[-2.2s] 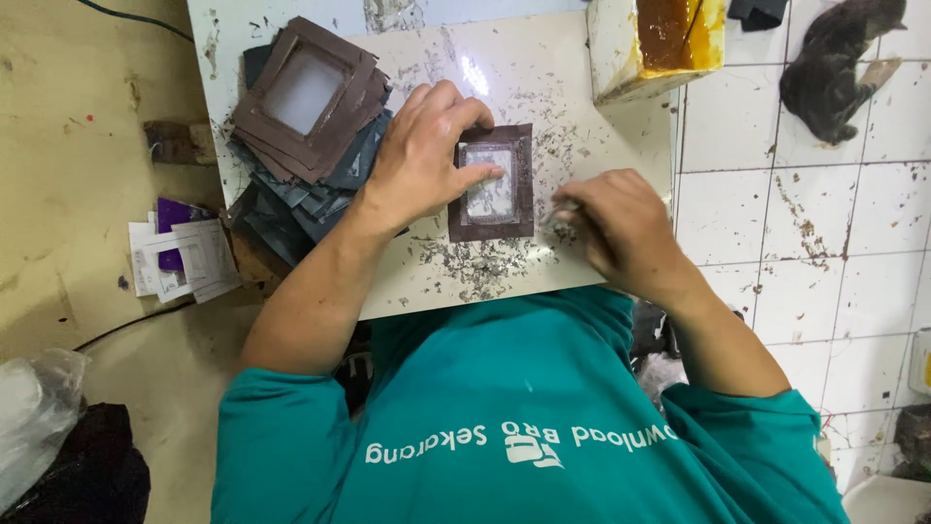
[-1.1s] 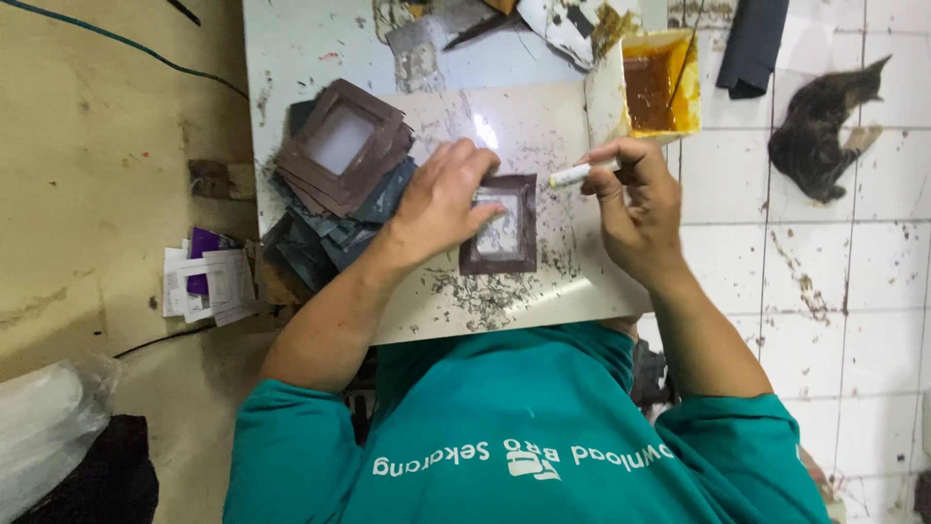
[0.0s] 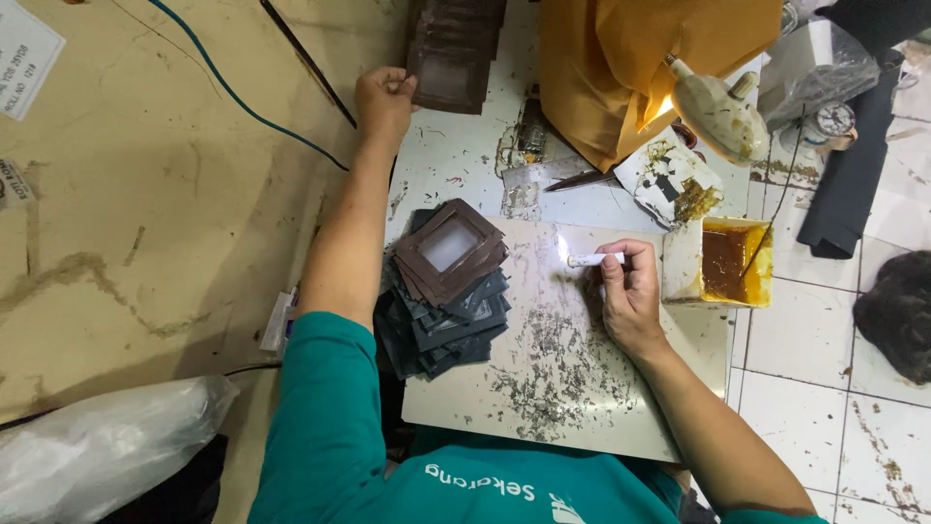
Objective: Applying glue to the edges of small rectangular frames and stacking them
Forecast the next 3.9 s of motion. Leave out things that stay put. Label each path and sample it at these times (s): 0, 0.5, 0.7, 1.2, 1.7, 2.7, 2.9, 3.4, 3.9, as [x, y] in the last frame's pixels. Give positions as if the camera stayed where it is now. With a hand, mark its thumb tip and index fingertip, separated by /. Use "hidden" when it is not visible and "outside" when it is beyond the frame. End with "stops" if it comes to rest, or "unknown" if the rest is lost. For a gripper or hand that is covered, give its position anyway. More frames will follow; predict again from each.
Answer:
white glue applicator stick: [595, 259] [597, 259] [595, 264] [621, 319] [746, 260] [738, 318] [763, 397] [618, 302] [597, 302]
brown frame with clear window: [449, 246] [449, 246] [449, 246] [454, 252] [449, 259] [560, 341] stops
left hand: [413, 77]/[412, 75] [407, 74]/[386, 65] [442, 150]/[423, 142] [463, 243]/[436, 208] [457, 223]/[430, 213] [562, 331]/[556, 285] [564, 335]/[556, 285] [561, 335]/[561, 295] [561, 334]/[560, 294]
right hand: [610, 257]/[606, 249] [610, 256]/[607, 251] [609, 262]/[607, 256] [624, 319]/[632, 306] [740, 255]/[749, 242] [741, 302]/[738, 300] [782, 399]/[783, 366] [618, 300]/[617, 291] [596, 296]/[600, 287]

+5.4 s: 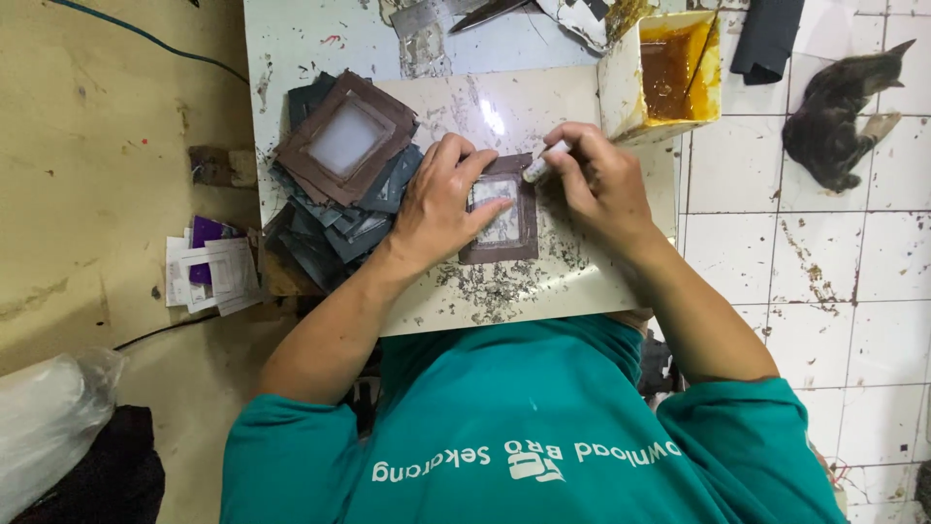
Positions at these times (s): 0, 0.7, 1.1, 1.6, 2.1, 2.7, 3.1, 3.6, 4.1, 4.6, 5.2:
white glue applicator stick: [545, 162] [540, 215] [538, 233] [555, 226] [580, 229] [563, 236] [543, 243] [582, 155] [538, 144] stops
brown frame with clear window: [496, 210] [496, 208] [496, 208] [497, 208] [497, 208] [496, 208] [495, 209] [485, 214] outside outside outside
left hand: [506, 204]/[491, 159] [508, 204]/[493, 159] [511, 204]/[492, 148] [510, 204]/[492, 149] [510, 207]/[492, 151] [506, 203]/[491, 161] [506, 200]/[491, 160] [477, 188]/[480, 174] outside outside [359, 54]/[321, 33]
right hand: [551, 158]/[546, 144] [534, 213]/[536, 201] [531, 236]/[534, 220] [547, 228]/[552, 215] [573, 234]/[579, 221] [561, 231]/[558, 218] [540, 247]/[536, 236] [604, 146]/[600, 138] [553, 136]/[547, 130] stops

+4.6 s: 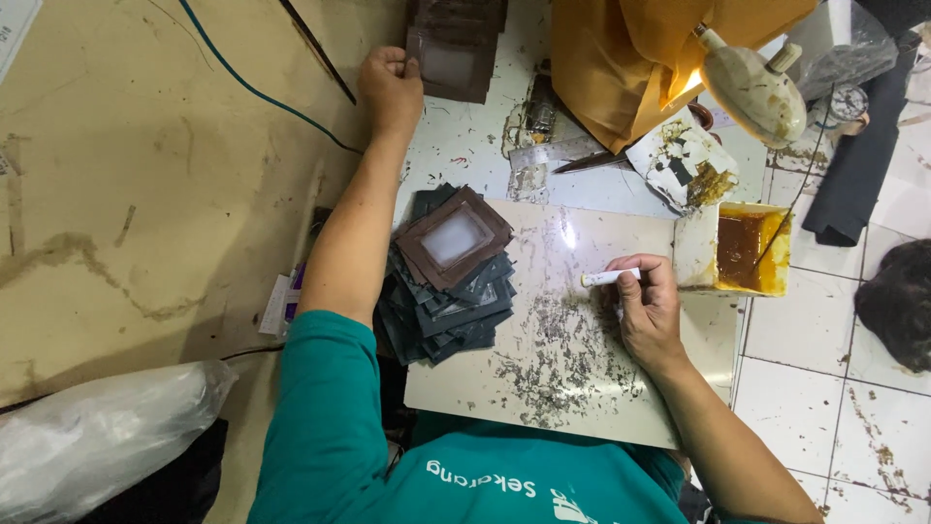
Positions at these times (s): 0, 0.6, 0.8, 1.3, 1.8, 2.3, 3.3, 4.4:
white glue applicator stick: [611, 277] [610, 280] [603, 298] [796, 272] [757, 251] [782, 257] [614, 293] [599, 349]
brown frame with clear window: [452, 239] [452, 239] [464, 246] [463, 247] [591, 357] [584, 335] [567, 327] [567, 326]
left hand: [411, 59]/[406, 55] [475, 176]/[448, 154] [476, 232]/[449, 200] [478, 222]/[447, 190] [562, 311]/[563, 294] [565, 299]/[575, 285] [572, 319]/[568, 277] [576, 330]/[568, 273]
right hand: [625, 273]/[622, 266] [623, 276]/[618, 268] [609, 297]/[609, 285] [809, 268]/[816, 262] [751, 246]/[740, 214] [782, 248]/[784, 241] [616, 286]/[616, 278] [600, 349]/[603, 339]

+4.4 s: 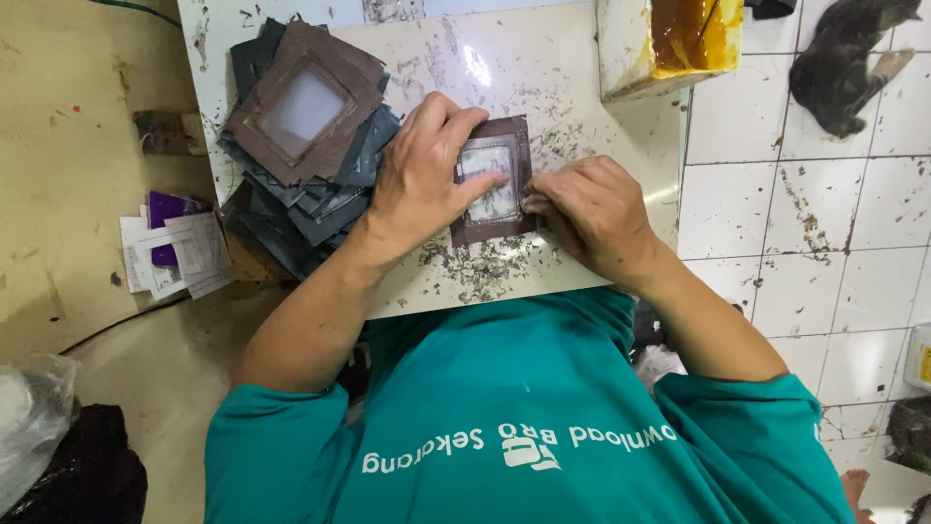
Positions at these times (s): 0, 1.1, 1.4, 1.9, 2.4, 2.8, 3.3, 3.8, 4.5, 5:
white glue applicator stick: [534, 198] [533, 143] [537, 122] [532, 188] [536, 203] [542, 220] [537, 223] [539, 217] [541, 211] [618, 189]
right hand: [535, 198]/[536, 185] [531, 137]/[524, 122] [535, 118]/[535, 105] [532, 190]/[522, 172] [533, 203]/[538, 190] [540, 220]/[539, 202] [534, 225]/[533, 204] [540, 218]/[538, 199] [530, 217]/[542, 197] [620, 185]/[623, 168]

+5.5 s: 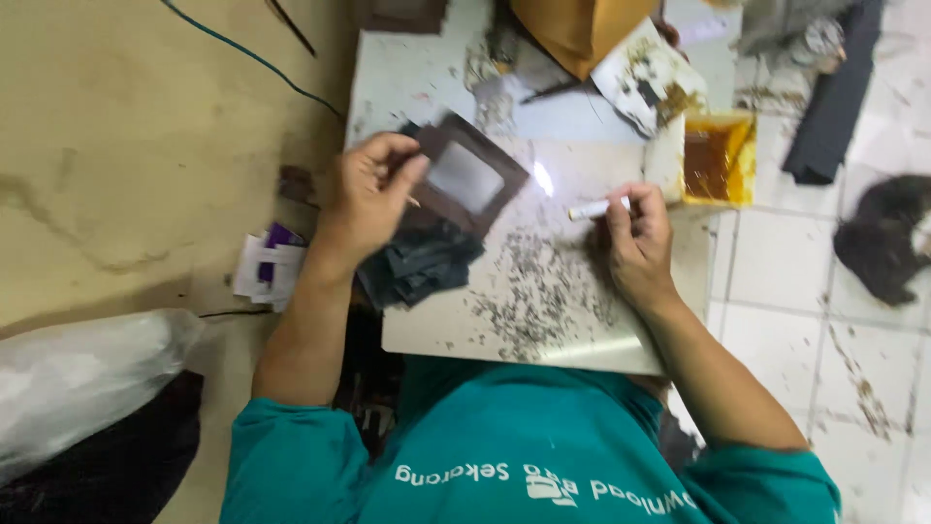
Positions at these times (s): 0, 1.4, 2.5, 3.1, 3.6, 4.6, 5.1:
white glue applicator stick: [598, 208] [592, 211] [735, 157] [742, 167] [730, 257] [585, 230] [581, 278]
brown frame with clear window: [465, 176] [407, 22] [407, 22] [407, 22] [407, 22] hidden hidden
brown frame with clear window: [419, 179] [419, 179] [486, 211] [546, 254] stops
left hand: [423, 163]/[422, 150] [412, 67]/[389, 47] [484, 191]/[477, 158] [544, 230]/[544, 204] [552, 252]/[543, 210] stops
right hand: [621, 198]/[619, 193] [603, 208]/[602, 202] [735, 147]/[743, 140] [732, 161]/[740, 157] [749, 242]/[745, 228] [585, 218]/[587, 214] [578, 275]/[581, 266]

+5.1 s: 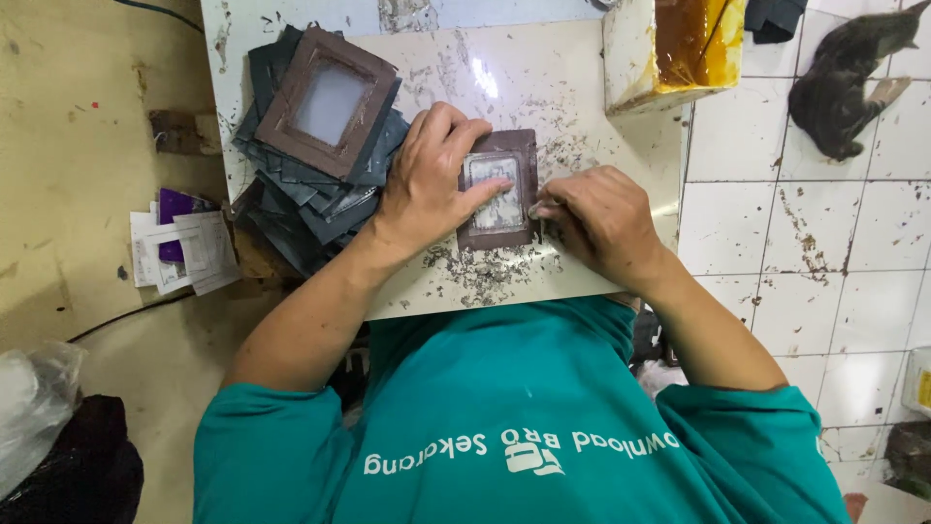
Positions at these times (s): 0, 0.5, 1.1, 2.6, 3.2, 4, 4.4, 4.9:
white glue applicator stick: [543, 208] [578, 162] [537, 143] [550, 228] [587, 223] [572, 224] [562, 234] [575, 157]
left hand: [507, 182]/[487, 133] [507, 186]/[485, 135] [505, 186]/[486, 134] [508, 187]/[485, 127] [509, 187]/[484, 129] [509, 185]/[484, 128] [507, 185]/[485, 129] [481, 171]/[483, 150]
right hand: [539, 205]/[542, 194] [563, 166]/[565, 152] [536, 133]/[538, 127] [557, 228]/[550, 213] [583, 227]/[590, 220] [562, 226]/[570, 219] [561, 236]/[559, 223] [594, 154]/[595, 138]

